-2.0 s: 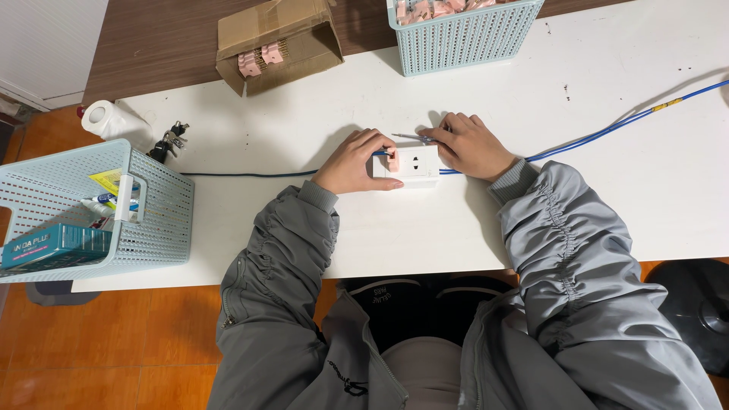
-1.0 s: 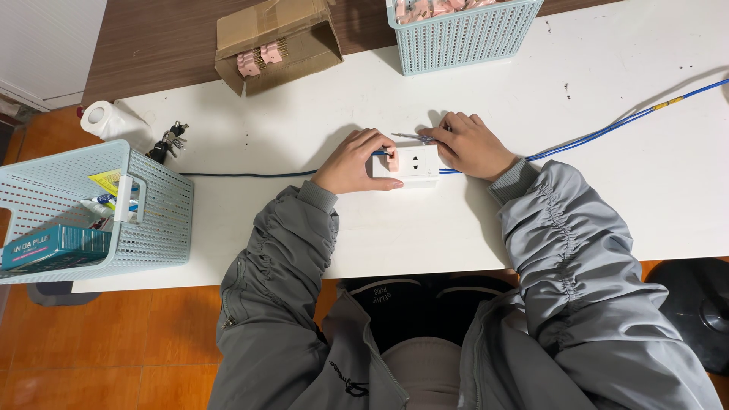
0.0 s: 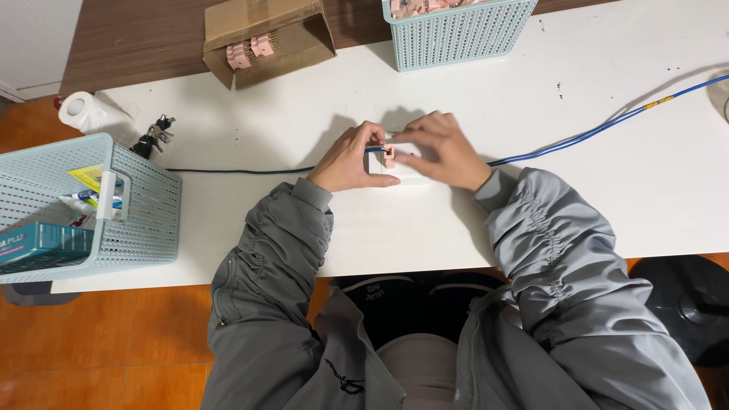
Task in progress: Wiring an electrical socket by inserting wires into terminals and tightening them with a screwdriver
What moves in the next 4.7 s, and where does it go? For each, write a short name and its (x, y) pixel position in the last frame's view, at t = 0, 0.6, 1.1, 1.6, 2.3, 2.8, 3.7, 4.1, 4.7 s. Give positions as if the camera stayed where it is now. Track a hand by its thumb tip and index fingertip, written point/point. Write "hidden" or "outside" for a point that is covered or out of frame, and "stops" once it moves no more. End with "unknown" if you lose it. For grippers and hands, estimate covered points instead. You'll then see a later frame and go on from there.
pink plug with blue cable: (390, 156) (407, 145) (459, 152) (429, 150) (411, 146) stops
left hand: (393, 185)/(382, 142) (407, 185)/(391, 136) (435, 187)/(415, 141) (410, 185)/(397, 132) (392, 176)/(386, 126) (391, 176)/(386, 128) (396, 171)/(395, 124) stops
right hand: (398, 157)/(397, 138) (397, 152)/(401, 145) (447, 160)/(451, 145) (421, 160)/(422, 143) (391, 161)/(387, 134) (391, 160)/(387, 133) (396, 157)/(392, 134) (395, 158)/(393, 137) (394, 158)/(397, 139)

